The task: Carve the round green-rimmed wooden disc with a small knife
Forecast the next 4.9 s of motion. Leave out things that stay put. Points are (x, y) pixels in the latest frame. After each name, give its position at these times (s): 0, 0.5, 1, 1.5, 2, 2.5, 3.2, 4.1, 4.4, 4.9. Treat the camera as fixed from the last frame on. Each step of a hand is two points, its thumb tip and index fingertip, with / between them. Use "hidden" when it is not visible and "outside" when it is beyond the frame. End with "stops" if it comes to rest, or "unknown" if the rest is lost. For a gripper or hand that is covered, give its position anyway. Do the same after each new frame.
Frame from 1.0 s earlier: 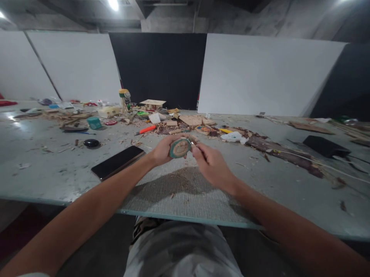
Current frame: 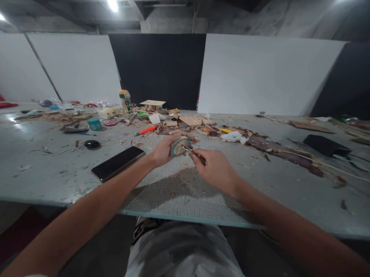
round green-rimmed wooden disc: (180, 147) (181, 147) (178, 147) (182, 146) (191, 140) (191, 144) (184, 143) (183, 139) (181, 136) (191, 151)
small wooden-handled carving knife: (194, 153) (192, 153) (198, 147) (195, 146) (207, 140) (208, 142) (203, 146) (197, 155) (202, 145) (205, 144)
left hand: (182, 137)/(193, 139) (183, 140)/(192, 141) (177, 133)/(189, 135) (178, 131)/(194, 133) (192, 146)/(199, 134) (192, 150)/(198, 140) (181, 133)/(193, 132) (180, 128)/(191, 130) (176, 123)/(188, 124) (189, 134)/(197, 129)
right hand: (193, 156)/(193, 164) (190, 155)/(190, 163) (195, 150)/(191, 155) (195, 150)/(194, 151) (202, 144)/(201, 143) (201, 145)/(203, 145) (200, 151)/(197, 149) (196, 158)/(199, 163) (195, 151)/(201, 158) (199, 146)/(202, 154)

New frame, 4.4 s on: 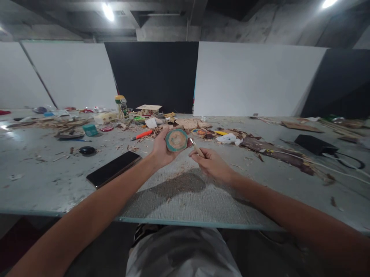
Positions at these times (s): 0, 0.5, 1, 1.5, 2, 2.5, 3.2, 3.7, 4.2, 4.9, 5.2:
round green-rimmed wooden disc: (176, 140) (187, 155) (185, 159) (178, 152) (179, 155) (179, 156) (179, 159) stops
small wooden-handled carving knife: (197, 148) (200, 147) (199, 149) (200, 150) (195, 155) (197, 157) (192, 158) stops
left hand: (171, 128)/(183, 129) (184, 138)/(191, 133) (187, 148)/(194, 145) (180, 139)/(189, 146) (183, 144)/(189, 150) (184, 144)/(191, 154) (188, 151)/(189, 159) (187, 149)/(190, 158) (186, 147)/(190, 159) (187, 149)/(189, 159) (188, 149)/(192, 158)
right hand: (190, 155)/(196, 161) (194, 149)/(198, 157) (191, 155)/(193, 155) (200, 151)/(198, 154) (195, 156)/(196, 164) (196, 156)/(199, 166) (194, 160)/(195, 162) (190, 156)/(194, 170) (193, 162)/(197, 164) (191, 162)/(195, 162) (189, 161)/(191, 173)

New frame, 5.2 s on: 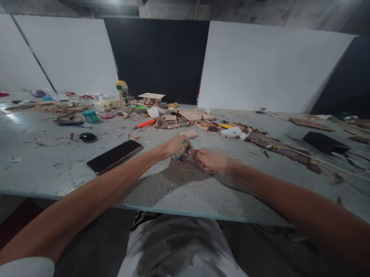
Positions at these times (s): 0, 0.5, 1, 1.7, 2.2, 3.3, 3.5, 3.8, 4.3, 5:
round green-rimmed wooden disc: (181, 150) (179, 150) (180, 140) (184, 139) (184, 139) (182, 139) (179, 136) (179, 135) (181, 135) (181, 138)
small wooden-handled carving knife: (194, 152) (191, 148) (198, 145) (195, 144) (193, 144) (192, 143) (198, 144) (195, 145) (194, 147) (196, 143)
left hand: (191, 140)/(194, 149) (190, 140)/(191, 151) (184, 128)/(194, 138) (187, 129)/(191, 135) (186, 131)/(191, 134) (185, 128)/(191, 134) (179, 122)/(191, 129) (179, 122)/(193, 125) (180, 122)/(194, 126) (183, 127)/(194, 130)
right hand: (192, 153)/(192, 164) (193, 152)/(196, 152) (197, 148)/(196, 151) (194, 148)/(197, 153) (192, 146)/(196, 155) (189, 146)/(196, 154) (194, 137)/(200, 151) (193, 139)/(197, 152) (192, 140)/(195, 154) (190, 145)/(194, 153)

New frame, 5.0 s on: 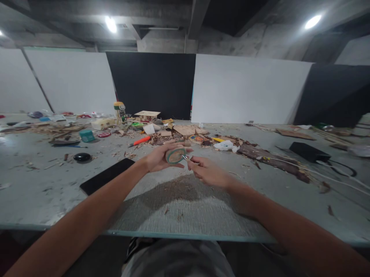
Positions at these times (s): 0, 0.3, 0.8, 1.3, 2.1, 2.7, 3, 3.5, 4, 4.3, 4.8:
round green-rimmed wooden disc: (176, 155) (178, 158) (179, 155) (179, 152) (180, 154) (179, 155) (183, 158) (180, 157) (174, 154) (173, 152) (170, 150)
small wooden-handled carving knife: (190, 160) (188, 167) (186, 162) (186, 160) (190, 160) (198, 156) (196, 156) (195, 158) (194, 161) (190, 163) (187, 163)
left hand: (177, 145)/(187, 147) (178, 149)/(188, 147) (180, 141)/(191, 144) (177, 138)/(189, 138) (178, 139)/(189, 144) (181, 142)/(189, 146) (184, 146)/(191, 148) (183, 147)/(188, 148) (172, 141)/(183, 144) (172, 141)/(182, 142) (170, 138)/(179, 140)
right hand: (185, 162)/(189, 169) (184, 162)/(190, 176) (181, 161)/(186, 174) (181, 160)/(189, 174) (185, 161)/(189, 167) (189, 158)/(197, 165) (186, 159)/(194, 166) (187, 161)/(194, 167) (190, 163)/(190, 167) (188, 166)/(189, 170) (188, 169)/(185, 163)

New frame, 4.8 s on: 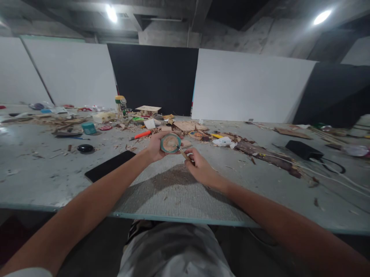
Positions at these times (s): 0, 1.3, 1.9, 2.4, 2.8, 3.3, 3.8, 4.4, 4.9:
round green-rimmed wooden disc: (170, 143) (174, 146) (172, 142) (173, 141) (172, 141) (174, 150) (187, 146) stops
small wooden-handled carving knife: (186, 156) (188, 155) (184, 157) (185, 158) (184, 157) (193, 151) (199, 143) stops
left hand: (170, 132)/(178, 134) (174, 134)/(183, 136) (171, 130)/(181, 134) (171, 130)/(180, 133) (169, 129)/(180, 132) (176, 135)/(185, 143) (186, 146)/(190, 146) (188, 151)/(190, 144) (189, 151)/(188, 143)
right hand: (186, 161)/(184, 156) (188, 158)/(180, 151) (185, 161)/(177, 153) (186, 162)/(177, 153) (183, 159)/(176, 153) (186, 155)/(183, 144) (192, 144)/(195, 146) (192, 144)/(195, 148) (191, 145)/(193, 149)

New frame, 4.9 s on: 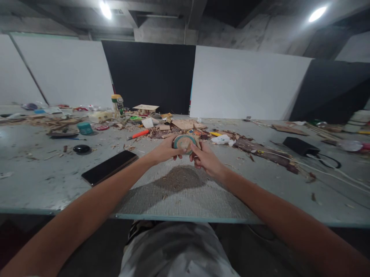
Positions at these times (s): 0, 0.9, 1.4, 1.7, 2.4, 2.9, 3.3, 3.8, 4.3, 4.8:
round green-rimmed wooden disc: (184, 144) (184, 146) (185, 143) (182, 145) (172, 143) (173, 145) (172, 143) (172, 143) (172, 143) (174, 146)
small wooden-handled carving knife: (199, 144) (199, 146) (200, 144) (195, 147) (187, 154) (182, 159) (182, 156) (187, 154) stops
left hand: (189, 150)/(187, 141) (188, 147)/(188, 145) (183, 154)/(188, 142) (183, 137)/(188, 143) (170, 132)/(179, 134) (173, 136)/(179, 140) (172, 133)/(178, 137) (169, 131)/(176, 133) (172, 133)/(178, 134) (174, 136)/(181, 138)
right hand: (190, 143)/(192, 148) (189, 144)/(191, 148) (190, 143)/(192, 146) (189, 144)/(189, 149) (185, 156)/(182, 158) (181, 158)/(182, 167) (183, 160)/(182, 162) (186, 157)/(183, 151) (186, 157)/(184, 155) (183, 154)/(181, 164)

